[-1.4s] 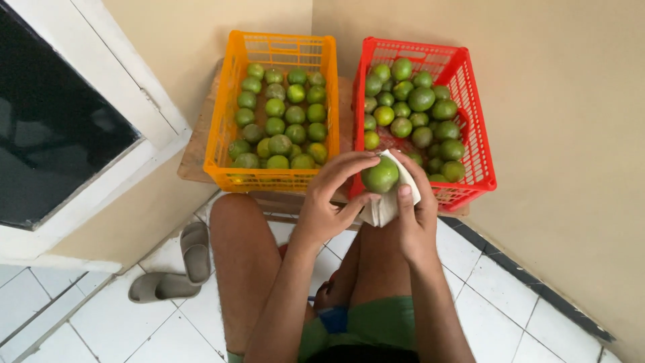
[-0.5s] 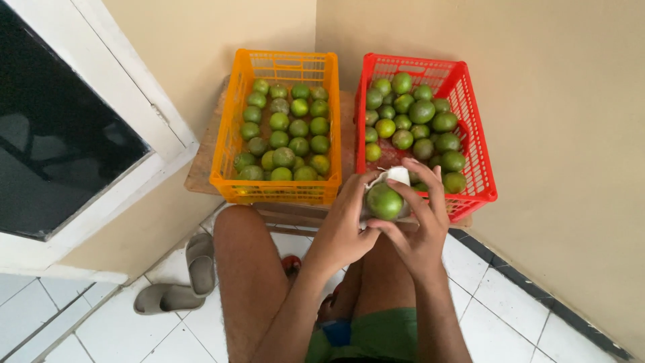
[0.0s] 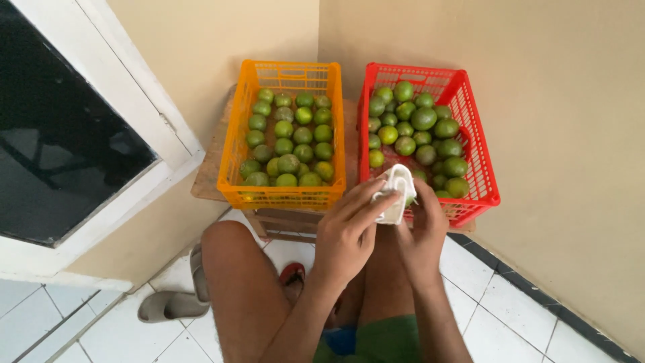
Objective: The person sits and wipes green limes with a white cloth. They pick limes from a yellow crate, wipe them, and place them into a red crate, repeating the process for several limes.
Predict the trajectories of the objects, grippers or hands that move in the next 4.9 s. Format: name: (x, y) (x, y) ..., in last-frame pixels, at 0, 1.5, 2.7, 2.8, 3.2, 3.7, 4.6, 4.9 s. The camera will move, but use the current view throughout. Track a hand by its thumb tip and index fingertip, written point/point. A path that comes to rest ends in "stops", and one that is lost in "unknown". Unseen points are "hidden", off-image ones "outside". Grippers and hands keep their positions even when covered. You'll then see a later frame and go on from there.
white cloth: (396, 192) (398, 192) (397, 196) (395, 197) (391, 196) (387, 199) (359, 194) (366, 194)
green lime: (408, 197) (415, 193) hidden hidden (408, 179) (407, 187) (392, 194) (396, 188)
left hand: (374, 206)/(400, 194) (418, 222)/(395, 162) (406, 215)/(417, 195) (402, 212)/(413, 191) (397, 210)/(411, 191) (392, 209)/(409, 192) (365, 189)/(338, 145) (374, 194)/(381, 162)

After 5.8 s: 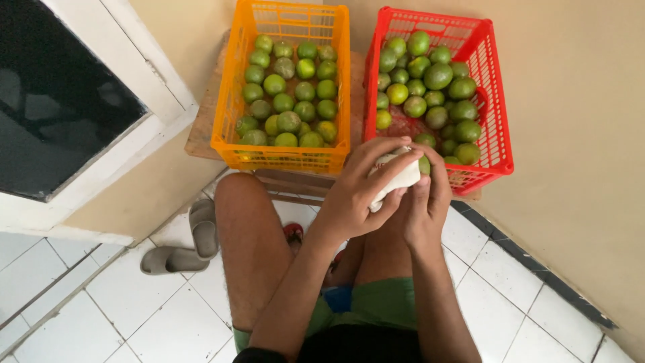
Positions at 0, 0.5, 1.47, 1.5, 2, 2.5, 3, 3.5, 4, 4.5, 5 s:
white cloth: (396, 173) (381, 170) (384, 168) (384, 167) (390, 174) (375, 163) (386, 172) (378, 158) (398, 169) (379, 165) (383, 168)
green lime: (420, 164) (411, 168) (410, 162) (412, 159) (408, 168) (404, 177) (406, 174) (408, 170) (407, 166) stops
left hand: (407, 185)/(423, 153) (388, 180)/(404, 152) (393, 178)/(409, 145) (391, 176)/(407, 142) (396, 179)/(412, 146) (381, 171)/(390, 135) (391, 180)/(404, 144) (375, 167)/(382, 130) (404, 181)/(406, 138) (386, 177)/(392, 134) (393, 181)/(394, 133)
right hand: (429, 176)/(417, 145) (400, 180)/(424, 149) (423, 176)/(423, 139) (420, 175)/(427, 137) (389, 181)/(414, 139) (392, 191)/(410, 156) (376, 178)/(396, 147) (395, 179)/(421, 148) (391, 178)/(436, 148) (401, 178)/(421, 143) (387, 180)/(416, 162)

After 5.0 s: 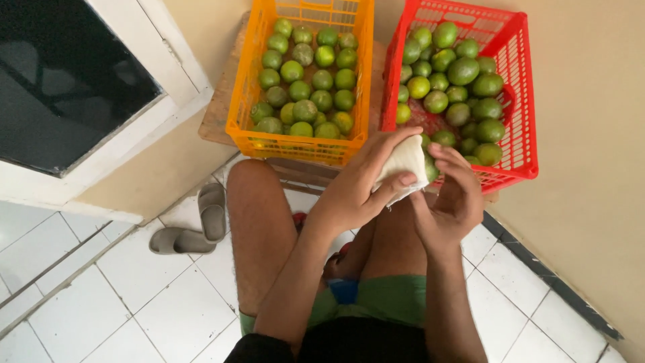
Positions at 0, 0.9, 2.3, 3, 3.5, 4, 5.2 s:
white cloth: (404, 166) (377, 150) (254, 122) (212, 129) (207, 131) (211, 129) (240, 126)
green lime: (428, 164) (399, 144) (341, 129) (342, 135) stops
left hand: (414, 181)/(419, 130) (376, 150)/(385, 115) (250, 116)/(248, 99) (193, 125)/(200, 109) (190, 127)/(192, 111) (192, 123)/(195, 109) (235, 119)/(233, 105)
right hand: (406, 179)/(439, 162) (385, 161)/(409, 129) (334, 132)/(331, 127) (325, 121)/(319, 117) (268, 122)/(268, 103) (244, 121)/(252, 114) (266, 88)/(264, 104)

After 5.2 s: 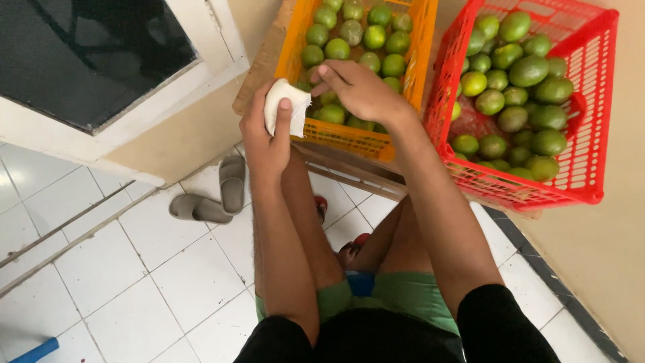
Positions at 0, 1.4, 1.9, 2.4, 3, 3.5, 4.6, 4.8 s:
white cloth: (287, 107) (345, 104) (336, 107) (339, 107) (336, 106) (363, 116) (442, 147) (439, 150)
yellow-green lime: (455, 111) (455, 111) (455, 111) (452, 114) (481, 97) (380, 109) (474, 141) (479, 143)
left hand: (284, 100)/(282, 82) (347, 95)/(342, 73) (335, 100)/(329, 78) (334, 98)/(331, 78) (338, 101)/(332, 78) (360, 111)/(370, 77) (456, 155)/(448, 91) (456, 156)/(447, 94)
right hand: (319, 67)/(312, 84) (499, 124)/(491, 110) (443, 117)/(450, 95) (444, 125)/(448, 101) (469, 113)/(475, 82) (378, 132)/(382, 82) (437, 148)/(472, 116) (442, 151)/(481, 111)

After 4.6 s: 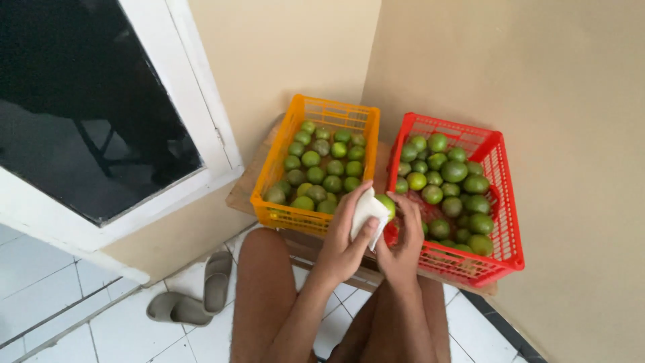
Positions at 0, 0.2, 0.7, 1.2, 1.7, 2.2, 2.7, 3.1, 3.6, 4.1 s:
white cloth: (369, 215) (366, 217) (360, 216) (373, 216) (371, 224) (362, 222) (358, 215) (377, 212) (384, 209) (400, 218)
yellow-green lime: (384, 208) (386, 208) (376, 211) (394, 212) (395, 212) (384, 214) (377, 217) (375, 213) (374, 217) (380, 229)
left hand: (375, 218)/(370, 179) (375, 219)/(368, 180) (365, 213)/(361, 183) (375, 216)/(371, 187) (372, 215)/(374, 193) (381, 240)/(376, 188) (378, 230)/(381, 192) (384, 229)/(376, 190) (384, 238)/(385, 196) (378, 263)/(390, 211)
right hand: (375, 221)/(391, 195) (378, 222)/(395, 192) (368, 230)/(378, 197) (375, 226)/(386, 196) (383, 228)/(399, 199) (373, 227)/(387, 198) (379, 231)/(379, 201) (385, 227)/(382, 203) (372, 232)/(383, 195) (400, 233)/(407, 206)

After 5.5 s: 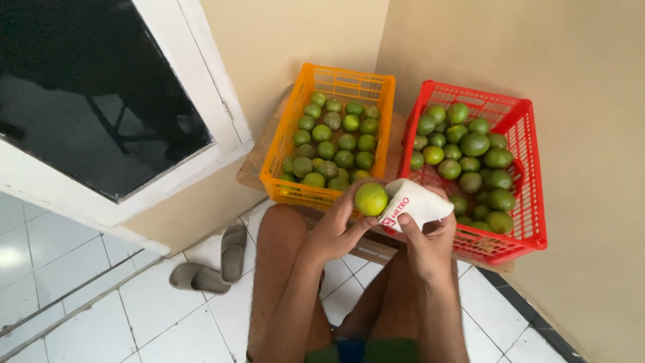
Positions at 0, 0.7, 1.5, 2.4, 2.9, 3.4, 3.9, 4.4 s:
white cloth: (415, 205) (409, 203) (407, 203) (403, 204) stops
yellow-green lime: (371, 199) (387, 202) stops
right hand: (399, 215)/(425, 189) (403, 205)/(405, 181) (405, 213)/(396, 184) stops

